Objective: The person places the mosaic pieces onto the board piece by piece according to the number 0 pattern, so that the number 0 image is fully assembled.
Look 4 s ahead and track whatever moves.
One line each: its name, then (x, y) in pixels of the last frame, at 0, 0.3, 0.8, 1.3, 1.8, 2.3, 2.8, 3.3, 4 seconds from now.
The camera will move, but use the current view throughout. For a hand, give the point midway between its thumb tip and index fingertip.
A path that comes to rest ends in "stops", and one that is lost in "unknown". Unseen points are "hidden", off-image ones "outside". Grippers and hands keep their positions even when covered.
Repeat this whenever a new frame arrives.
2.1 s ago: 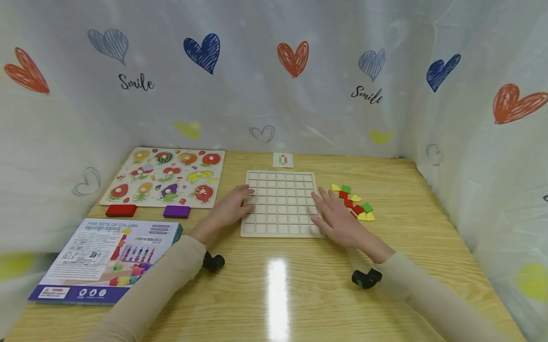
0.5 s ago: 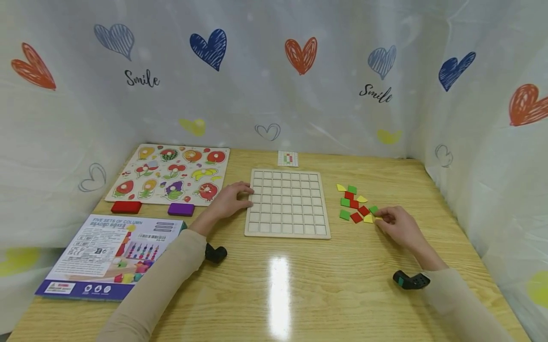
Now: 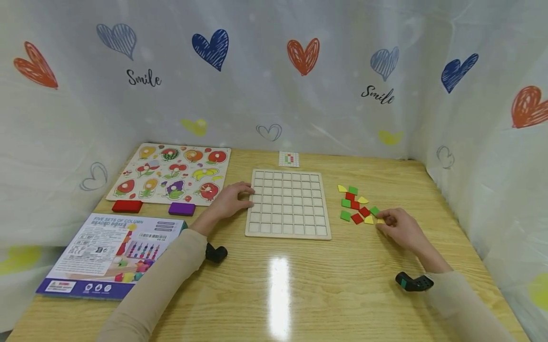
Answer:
yellow triangle mosaic piece: (379, 221) (381, 224) (379, 219) (335, 194) (298, 184) (278, 183) stops
right hand: (375, 222) (375, 225) (375, 220) (333, 195) (296, 184) (276, 183) stops

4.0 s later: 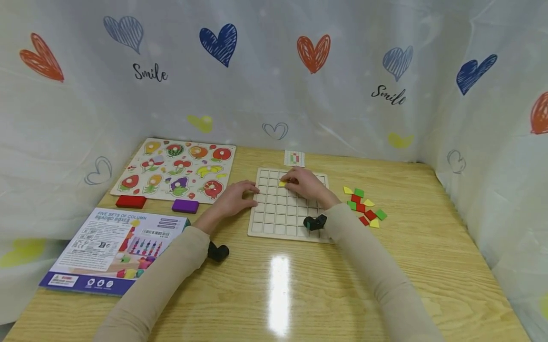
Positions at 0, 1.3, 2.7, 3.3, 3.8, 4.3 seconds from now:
right hand: (281, 183) (305, 191) (376, 225) (372, 228) stops

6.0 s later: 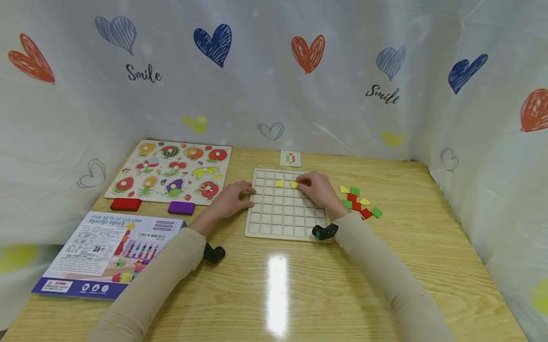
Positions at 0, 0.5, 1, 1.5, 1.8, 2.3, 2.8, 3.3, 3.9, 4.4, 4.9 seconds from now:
right hand: (294, 183) (289, 185) (294, 183) (295, 185) (295, 185) (310, 187) (355, 204) (369, 217) stops

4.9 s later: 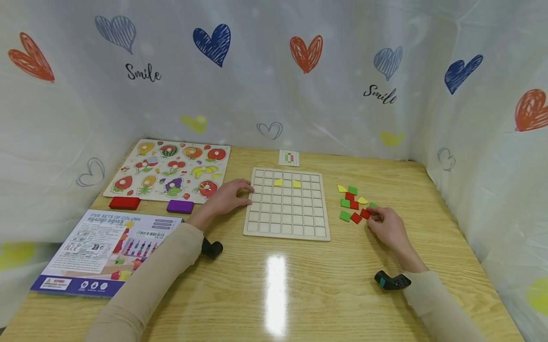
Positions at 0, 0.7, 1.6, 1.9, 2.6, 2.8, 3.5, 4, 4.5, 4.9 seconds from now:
red square mosaic piece: (366, 215) (365, 215) (333, 198) (306, 188) (287, 182) stops
right hand: (368, 214) (364, 216) (331, 199) (305, 189) (286, 182) (285, 182) (286, 182) (310, 193) (354, 212) (357, 217)

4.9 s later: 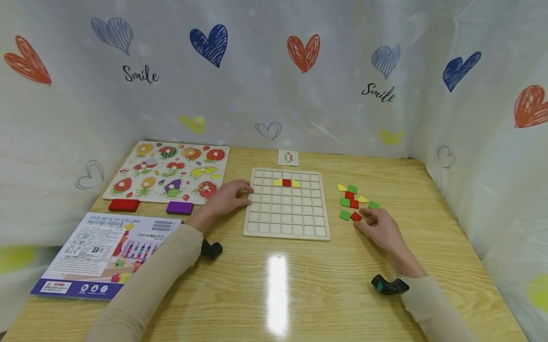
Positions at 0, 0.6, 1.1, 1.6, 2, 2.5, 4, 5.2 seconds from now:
red square mosaic piece: (356, 217) (356, 217) (357, 216) (357, 215) (356, 215) (335, 201) (298, 191) (297, 192)
right hand: (357, 216) (355, 216) (356, 217) (356, 216) (355, 214) (334, 201) (298, 190) (309, 194)

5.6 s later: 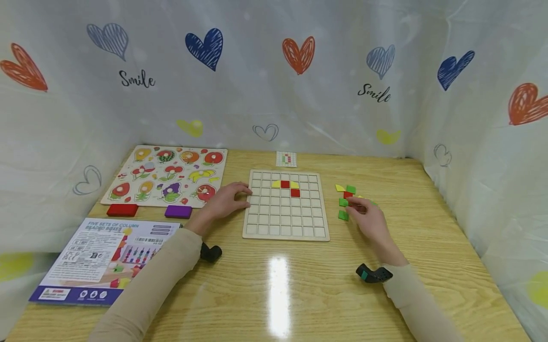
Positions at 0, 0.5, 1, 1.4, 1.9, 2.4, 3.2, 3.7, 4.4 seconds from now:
red square mosaic piece: (353, 204) (353, 204) (352, 204) (354, 206) (355, 207) (353, 204) (309, 202) (298, 202) (296, 201)
right hand: (345, 204) (357, 207) (352, 206) (355, 208) (354, 209) (352, 205) (309, 203) (298, 202) (296, 202)

